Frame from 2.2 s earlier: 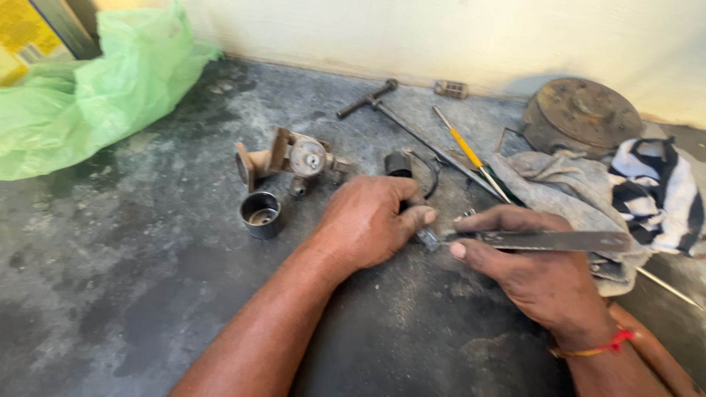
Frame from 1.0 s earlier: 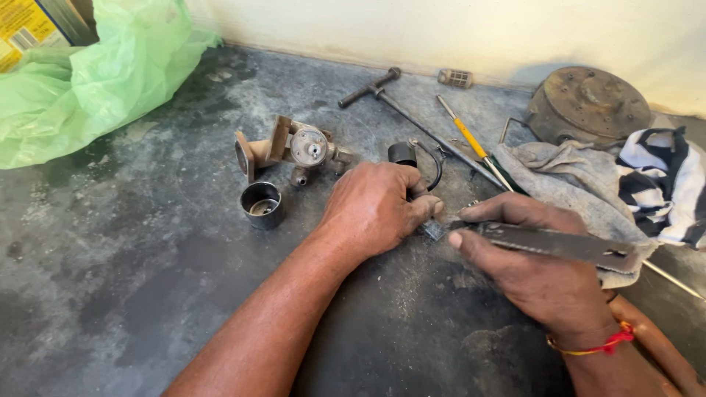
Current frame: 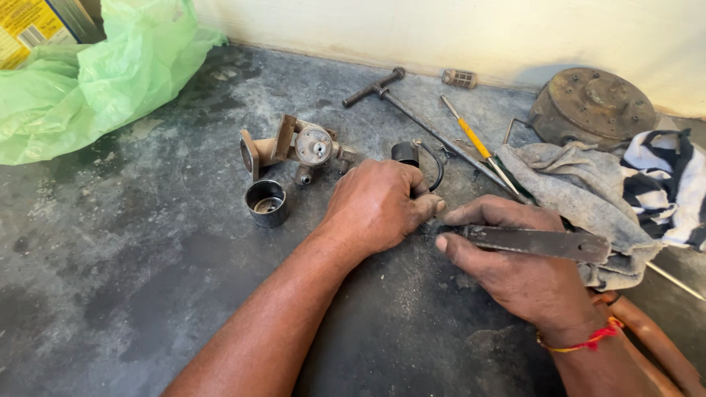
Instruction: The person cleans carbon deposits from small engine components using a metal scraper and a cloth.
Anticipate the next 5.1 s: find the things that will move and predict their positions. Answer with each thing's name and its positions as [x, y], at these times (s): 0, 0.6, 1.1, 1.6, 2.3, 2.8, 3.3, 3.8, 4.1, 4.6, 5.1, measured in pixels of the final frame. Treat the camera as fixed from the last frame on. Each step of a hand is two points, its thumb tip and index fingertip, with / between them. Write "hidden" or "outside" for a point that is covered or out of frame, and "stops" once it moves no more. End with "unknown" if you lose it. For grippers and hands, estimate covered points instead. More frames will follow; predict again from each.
hacksaw blade scraper: [526, 241] [554, 210] [567, 210] [554, 212] [544, 211] [563, 209] [552, 217] [538, 220] [551, 218] [527, 226] [531, 226]
left hand: [439, 207]/[413, 210] [441, 206]/[409, 209] [440, 208]/[414, 209] [437, 209]/[414, 205] [439, 208]/[418, 204] [437, 209]/[418, 205] [428, 210]/[421, 205] [424, 211]/[423, 207] [422, 215]/[426, 203] [421, 215]/[429, 206] [422, 215]/[432, 208]
right hand: [447, 244]/[454, 229] [468, 214]/[474, 202] [471, 215]/[476, 211] [462, 219]/[468, 217] [456, 215]/[460, 216] [462, 227]/[470, 238] [463, 218]/[469, 219] [452, 220]/[456, 211] [466, 223]/[473, 209] [450, 233]/[453, 220] [449, 230]/[452, 220]

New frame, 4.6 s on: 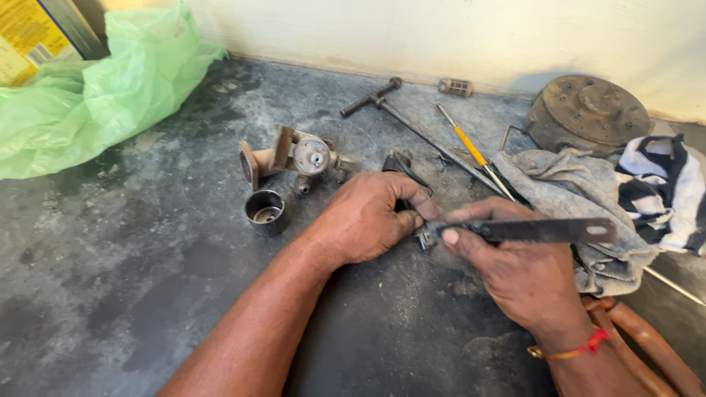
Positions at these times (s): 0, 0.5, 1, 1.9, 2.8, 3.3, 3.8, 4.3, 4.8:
hacksaw blade scraper: [524, 230] [527, 231] [529, 233] [557, 215] [502, 229] [493, 233] [484, 237] [464, 218] [445, 218]
left hand: [419, 220]/[427, 211] [420, 221]/[430, 213] [416, 222]/[428, 216] [408, 242]/[443, 220] [417, 231]/[424, 209] [418, 233]/[425, 209] [416, 233]/[425, 212] [420, 235]/[432, 210] [425, 233]/[434, 212]
right hand: [448, 238]/[451, 225] [447, 235]/[449, 225] [448, 238]/[455, 230] [477, 205]/[475, 199] [487, 225]/[494, 168] [482, 207]/[484, 187] [503, 204]/[499, 186] [464, 223]/[476, 215] [454, 225]/[464, 221]

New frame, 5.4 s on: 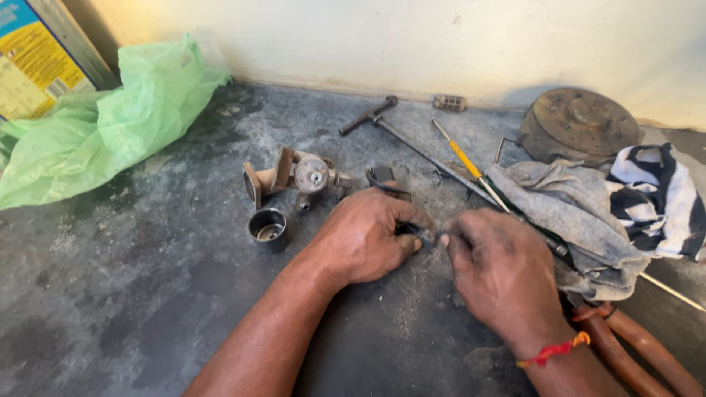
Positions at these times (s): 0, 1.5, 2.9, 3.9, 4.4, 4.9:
left hand: [418, 247]/[427, 230] [416, 251]/[426, 228] [414, 273]/[425, 236] [410, 271]/[417, 232] [414, 272]/[423, 233] [420, 270]/[418, 230]

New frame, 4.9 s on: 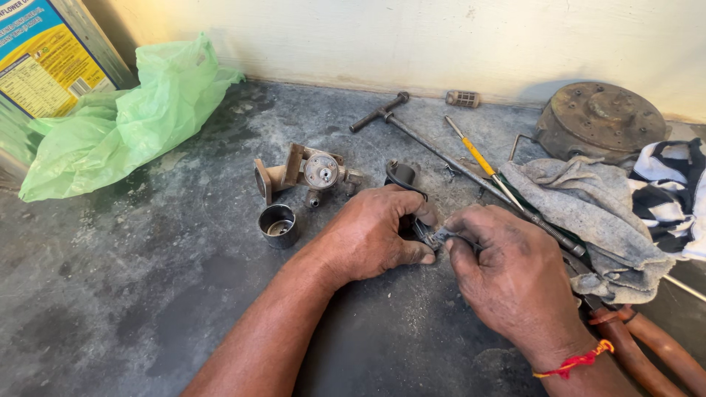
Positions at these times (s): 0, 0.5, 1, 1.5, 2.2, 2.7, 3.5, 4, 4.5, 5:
hacksaw blade scraper: [440, 236] [437, 238] [473, 255] [509, 272] [538, 249] [517, 256] [519, 252] [518, 251] [521, 245] [516, 248]
right hand: [453, 244]/[458, 223] [447, 244]/[450, 235] [451, 250]/[453, 245] [517, 223]/[498, 195] [467, 244]/[452, 231] [447, 245]/[442, 228] [448, 241]/[445, 225] [445, 244]/[440, 229] stops

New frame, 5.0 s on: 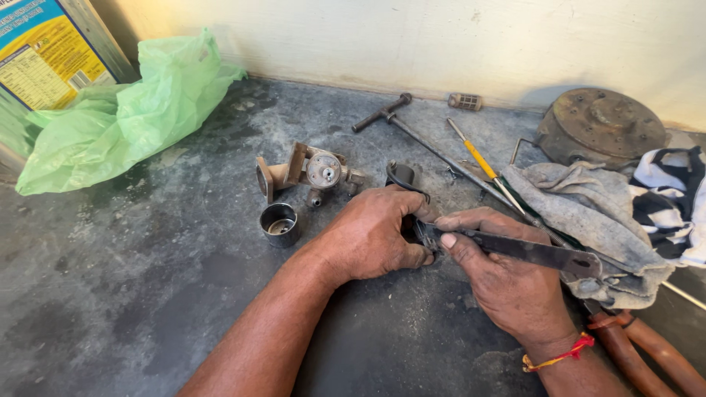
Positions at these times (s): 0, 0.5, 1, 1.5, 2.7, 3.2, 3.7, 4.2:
hacksaw blade scraper: [518, 249] [519, 251] [530, 251] [526, 251] [520, 249] [544, 261] [522, 251] [541, 258]
right hand: [445, 239]/[442, 225] [447, 243]/[443, 229] [454, 245]/[448, 237] [449, 245]/[445, 235] [452, 238]/[454, 227] [469, 239]/[471, 233] [453, 237]/[456, 227] [468, 232]/[474, 226]

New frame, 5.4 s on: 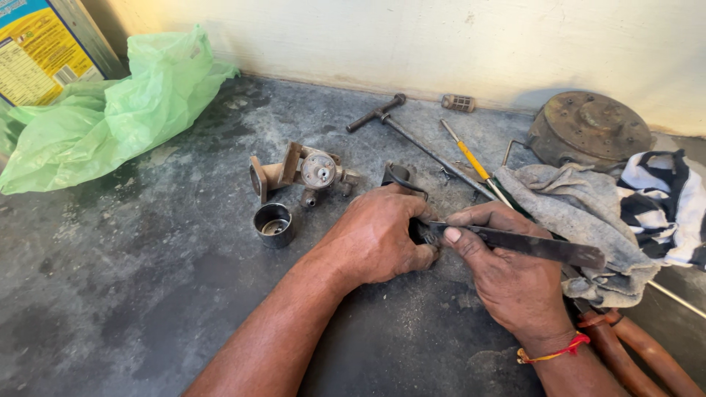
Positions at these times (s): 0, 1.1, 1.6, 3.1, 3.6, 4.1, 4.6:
hacksaw blade scraper: [518, 243] [523, 242] [517, 248] [552, 241] [543, 238] [354, 331] [354, 331]
small black engine part with metal stem: [413, 210] [413, 210] [414, 207] [413, 170] [404, 194] stops
grey cloth: [579, 216] [579, 216] [579, 216] [579, 216] [579, 216] [579, 216] [537, 208]
left hand: [431, 258]/[428, 218] [434, 260]/[434, 219] [433, 258]/[434, 216] [418, 208]/[436, 174] [408, 189]/[415, 176] stops
right hand: [447, 233]/[450, 227] [453, 234]/[457, 230] [449, 234]/[453, 223] [479, 228]/[482, 222] [470, 243]/[472, 233] [476, 233]/[490, 215] [553, 200]/[585, 202]

